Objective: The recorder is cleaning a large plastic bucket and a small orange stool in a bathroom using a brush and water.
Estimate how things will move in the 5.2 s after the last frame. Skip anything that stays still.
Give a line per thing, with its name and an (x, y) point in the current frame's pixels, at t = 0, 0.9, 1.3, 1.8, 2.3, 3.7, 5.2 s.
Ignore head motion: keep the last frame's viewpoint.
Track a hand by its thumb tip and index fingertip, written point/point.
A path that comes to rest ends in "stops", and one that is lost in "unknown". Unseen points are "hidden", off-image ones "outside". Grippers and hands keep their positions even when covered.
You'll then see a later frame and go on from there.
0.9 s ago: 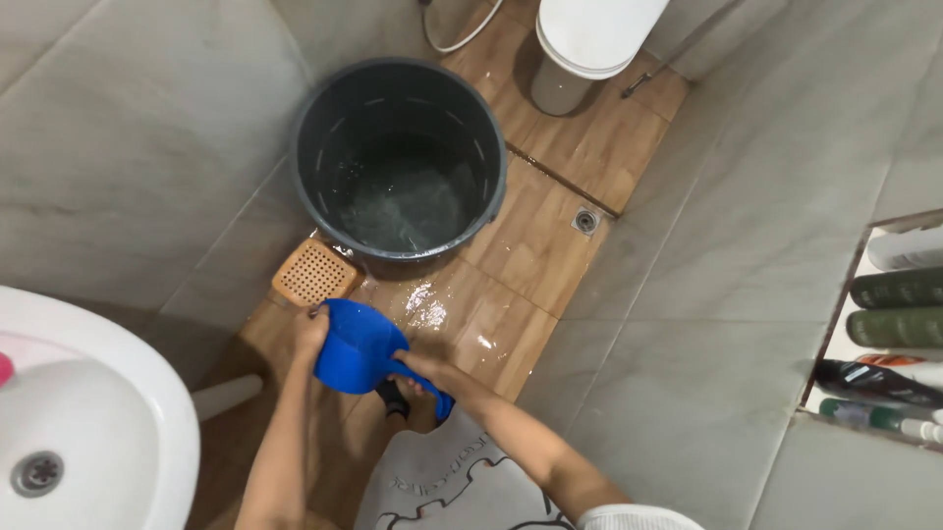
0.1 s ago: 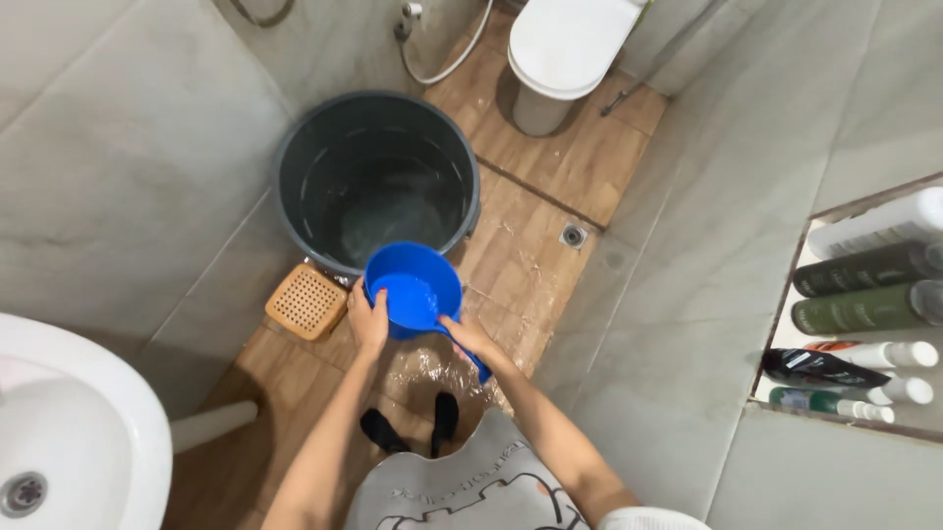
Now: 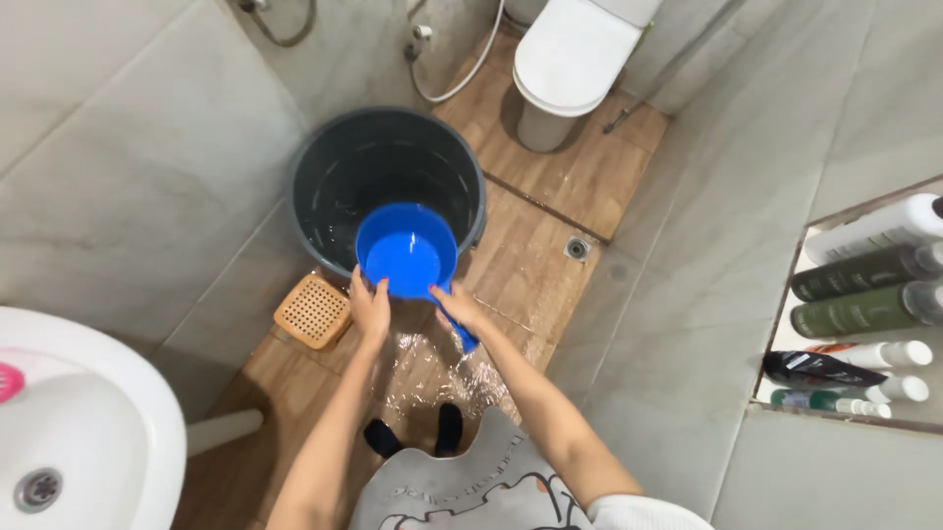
blue plastic water dipper: (407, 252) (337, 283) (337, 283) (337, 283) (337, 283) hidden hidden
left hand: (385, 279)/(361, 264) (291, 428)/(278, 412) (275, 523)/(250, 495) (298, 515)/(276, 491) outside outside outside
right hand: (431, 286)/(436, 295) (298, 401)/(304, 367) (304, 503)/(308, 460) (323, 513)/(337, 467) outside/(297, 497) outside outside

